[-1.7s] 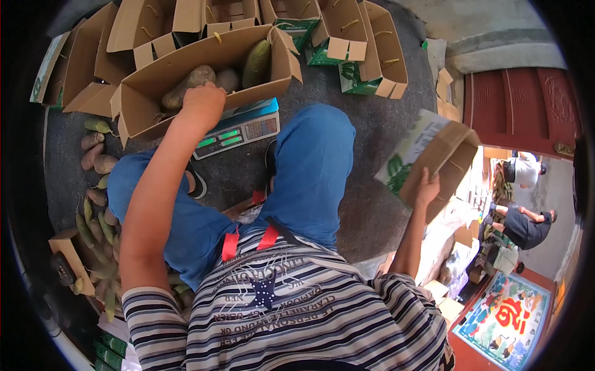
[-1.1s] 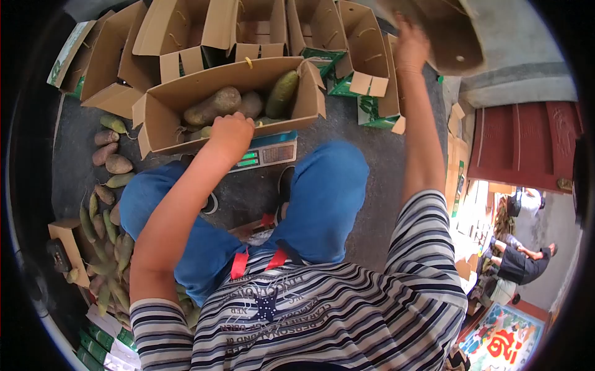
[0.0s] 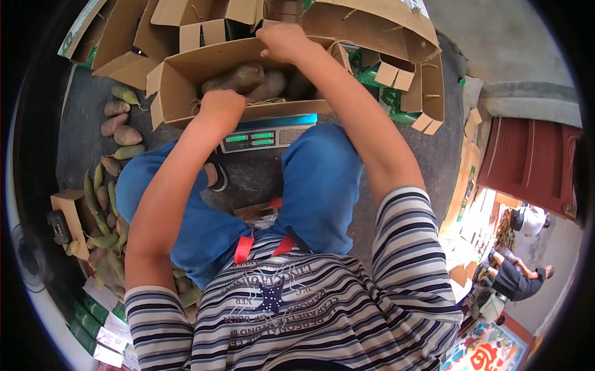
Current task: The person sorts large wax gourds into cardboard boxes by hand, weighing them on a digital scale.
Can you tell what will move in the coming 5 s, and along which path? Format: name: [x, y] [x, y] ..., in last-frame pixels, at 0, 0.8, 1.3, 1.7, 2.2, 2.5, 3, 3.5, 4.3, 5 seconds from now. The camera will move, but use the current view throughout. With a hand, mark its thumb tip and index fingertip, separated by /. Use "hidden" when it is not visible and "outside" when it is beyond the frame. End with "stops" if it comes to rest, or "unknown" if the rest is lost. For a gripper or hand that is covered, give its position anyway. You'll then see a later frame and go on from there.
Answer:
cardboard box with end flaps and yellow handles: [246, 82] [400, 149] [408, 235] [378, 238] [378, 238] [378, 238] [378, 238] [378, 238] [378, 238] hidden
worn cardboard box without flaps: [372, 26] [372, 26] [372, 26] [372, 26] [374, 22] [370, 19] [242, 47] [240, 85] [226, 92] [229, 73]
left hand: [233, 119]/[235, 107] [370, 160]/[369, 159] [312, 123]/[311, 111] [278, 124]/[277, 112] [272, 126]/[270, 112] [271, 128]/[268, 116] [275, 143]/[276, 139] [281, 156]/[282, 149] [300, 163]/[306, 151] [234, 117]/[229, 108]
right hand: [264, 54]/[264, 40] [414, 160]/[416, 159] [410, 250]/[408, 255] [433, 215]/[443, 210] [388, 5]/[376, 13] [384, 3]/[386, 1] [283, 62]/[284, 53] [268, 112]/[266, 106] [263, 121]/[245, 101] [288, 108]/[285, 98]

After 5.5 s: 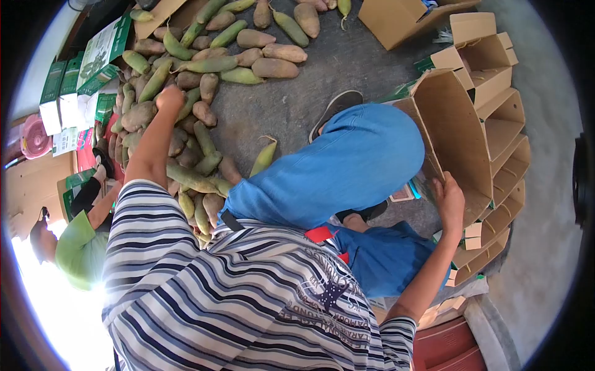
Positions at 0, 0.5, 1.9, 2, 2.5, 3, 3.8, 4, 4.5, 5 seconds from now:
small green wax gourd: hidden [191, 98] [472, 176] [451, 156] stops
plump brown wax gourd: [275, 69] [275, 69] [275, 69] [275, 69] [275, 69] [278, 70] [290, 124] [285, 101] [444, 130] [430, 144]
left hand: [185, 91]/[174, 92] [192, 110]/[189, 110] [466, 148]/[459, 147] [442, 132]/[437, 129] [294, 68]/[294, 57] [267, 72]/[260, 53] [295, 126]/[293, 116] [299, 99]/[288, 79] [430, 75]/[424, 57] [251, 148]/[255, 136]

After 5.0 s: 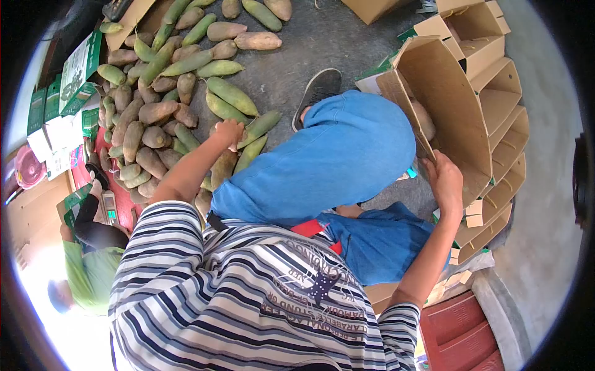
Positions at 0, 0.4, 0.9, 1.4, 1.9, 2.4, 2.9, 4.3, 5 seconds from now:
cardboard box with end flaps and yellow handles: [379, 297] [379, 297] [379, 297] [379, 297] [379, 297] [379, 297] [379, 297] [391, 283] [487, 304]
worn cardboard box without flaps: [437, 111] [441, 115] [446, 125] [439, 114] [438, 119] [439, 122] [457, 147] [442, 123] [442, 123]
grey-brown wax gourd: [219, 133] [231, 127] [405, 44] [413, 101] stops
mottled yellow-green wax gourd: [223, 169] [223, 169] [223, 169] [223, 169] [223, 169] [230, 115] [484, 130] [428, 146] [428, 146]
left hand: [234, 143]/[237, 130] [235, 130]/[230, 114] [395, 52]/[383, 4] [244, 147]/[236, 132] [234, 162]/[219, 147] [228, 123]/[224, 105] [480, 141]/[527, 141] [417, 171]/[430, 157] [415, 177]/[427, 163]
right hand: [427, 160]/[432, 155] [426, 163]/[432, 156] [428, 162]/[433, 155] [427, 162]/[430, 153] [426, 165]/[430, 157] [425, 162]/[428, 161] [423, 160]/[428, 157] [377, 287]/[382, 292] [464, 330]/[467, 323]

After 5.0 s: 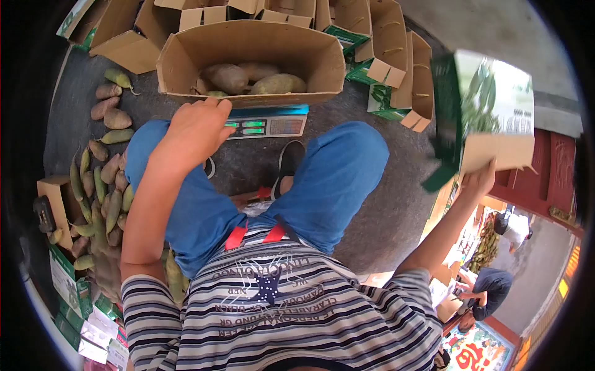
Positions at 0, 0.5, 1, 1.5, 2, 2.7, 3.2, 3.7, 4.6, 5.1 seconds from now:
cardboard box with end flaps and yellow handles: [483, 116] [397, 30] [392, 35] stops
green wax gourd: [181, 203] [181, 203] [181, 203] [181, 203] [155, 162] [234, 61] [252, 60] stops
long green wax gourd: [147, 199] [147, 199] [147, 199] [147, 199] [147, 199] [147, 199] [147, 199] [147, 200] [163, 56] [214, 61]
left hand: [227, 130]/[220, 114] [231, 132]/[224, 117] [263, 126]/[262, 115] [154, 160]/[146, 161] [167, 158]/[170, 167] [155, 105]/[145, 81] [181, 207]/[177, 203] [171, 190]/[171, 188] [89, 102]/[93, 88] [173, 207]/[168, 200]
right hand: [494, 159]/[490, 150] [411, 45]/[411, 44] [265, 20]/[256, 14] [237, 108]/[232, 98] [238, 107]/[233, 98] [239, 107]/[235, 99] [235, 108]/[230, 100] [238, 106]/[232, 98] [241, 109]/[240, 101] [236, 109]/[233, 101]

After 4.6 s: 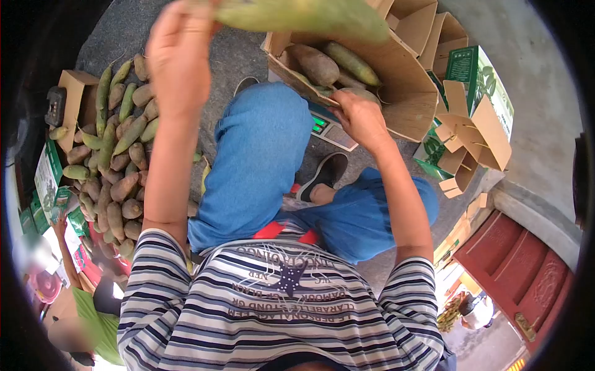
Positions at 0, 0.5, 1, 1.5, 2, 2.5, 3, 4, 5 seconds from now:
worn cardboard box without flaps: [358, 74] [349, 66] [350, 66] [351, 68] [353, 71] [349, 73] [349, 73] [349, 73] [359, 71]
long green wax gourd: [302, 16] [324, 45] stops
light green wax gourd: [163, 161] [163, 161] [169, 159] [177, 84] [342, 77] stops
left hand: [199, 9]/outside [197, 160]/[195, 152] [191, 160]/[192, 146] [179, 91]/[161, 82] [226, 47]/[233, 36] [211, 178]/[205, 175] [208, 171]/[200, 167] [236, 39]/outside [340, 104]/[342, 103]
right hand: [335, 111]/[338, 102] [331, 108]/[332, 99] [330, 106]/[332, 97] [333, 107]/[337, 99] [331, 107]/[337, 98] [368, 80]/[367, 75] [353, 88]/[357, 83] [376, 76]/[380, 72] [385, 54]/[395, 51]

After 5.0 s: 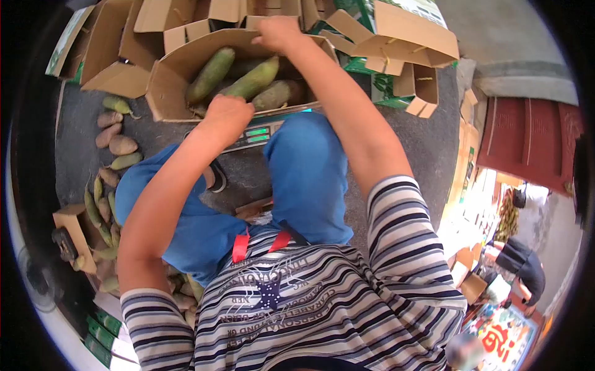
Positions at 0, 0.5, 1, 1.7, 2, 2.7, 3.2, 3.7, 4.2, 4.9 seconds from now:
cardboard box with end flaps and yellow handles: [400, 32] [400, 32] [400, 32] [400, 32] [398, 32] [311, 44] [238, 82] [226, 84] [243, 64] [230, 70]
worn cardboard box without flaps: [242, 76] [321, 89] [398, 198] [389, 221] stops
mottled yellow-green wax gourd: [277, 96] [320, 124] hidden hidden hidden hidden hidden hidden hidden hidden
long green wax gourd: [211, 75] [293, 62] [410, 187] hidden hidden hidden hidden hidden hidden hidden
light green wax gourd: [253, 80] [321, 98] [390, 203] hidden hidden hidden hidden hidden hidden hidden
left hand: [239, 117]/[241, 114] [298, 109]/[294, 111] [389, 193]/[391, 188] [269, 118]/[270, 107] [260, 128]/[259, 116] [270, 142]/[273, 134] [270, 140]/[270, 133] [271, 141]/[272, 128] [270, 108]/[251, 101] [266, 96]/[263, 85]
right hand: [254, 44]/[263, 34] [355, 78]/[362, 75] [414, 218]/[415, 224] [448, 155]/[443, 152] [425, 35]/[413, 37] [361, 52]/[362, 49] [278, 105]/[270, 89] [250, 105]/[245, 92] [265, 79]/[262, 77] [254, 93]/[253, 84]

